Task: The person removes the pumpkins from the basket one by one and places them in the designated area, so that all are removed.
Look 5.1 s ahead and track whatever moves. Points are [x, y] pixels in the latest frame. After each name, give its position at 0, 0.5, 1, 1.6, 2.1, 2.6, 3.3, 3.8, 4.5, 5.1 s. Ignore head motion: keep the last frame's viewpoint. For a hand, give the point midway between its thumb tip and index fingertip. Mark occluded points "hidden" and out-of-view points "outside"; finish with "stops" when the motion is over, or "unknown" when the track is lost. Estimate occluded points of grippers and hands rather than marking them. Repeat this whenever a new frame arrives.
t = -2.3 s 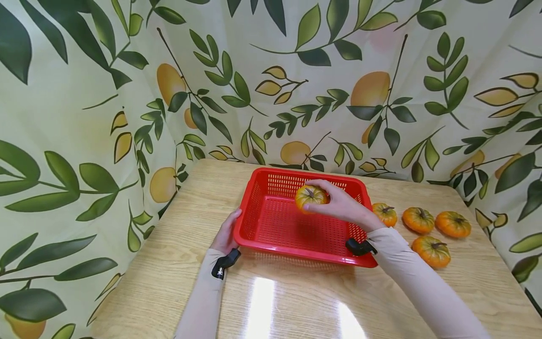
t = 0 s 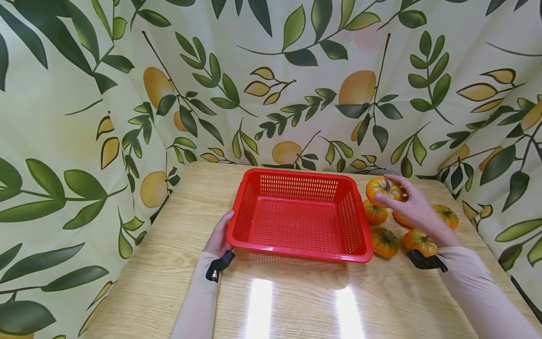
small orange pumpkin: [384, 192] [398, 193] [411, 195] [434, 199] [446, 203] [458, 209] [470, 220] [472, 228] [471, 239] [468, 244]
right hand: [386, 186] [402, 186] [415, 188] [440, 192] [452, 195] [464, 200] [478, 212] [484, 219] [485, 231] [484, 238]

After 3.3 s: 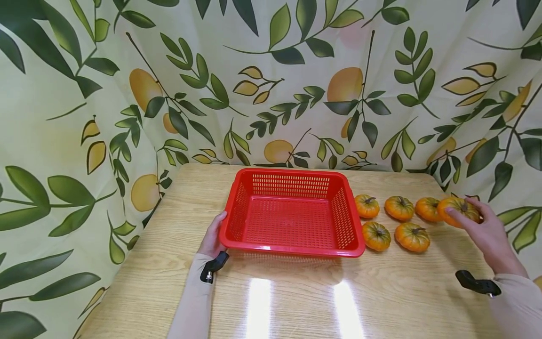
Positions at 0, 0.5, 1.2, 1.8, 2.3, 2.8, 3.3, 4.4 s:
small orange pumpkin: [457, 212] [459, 219] [459, 230] [457, 235] [455, 237] stops
right hand: [465, 203] [471, 211] [472, 222] [471, 229] unknown

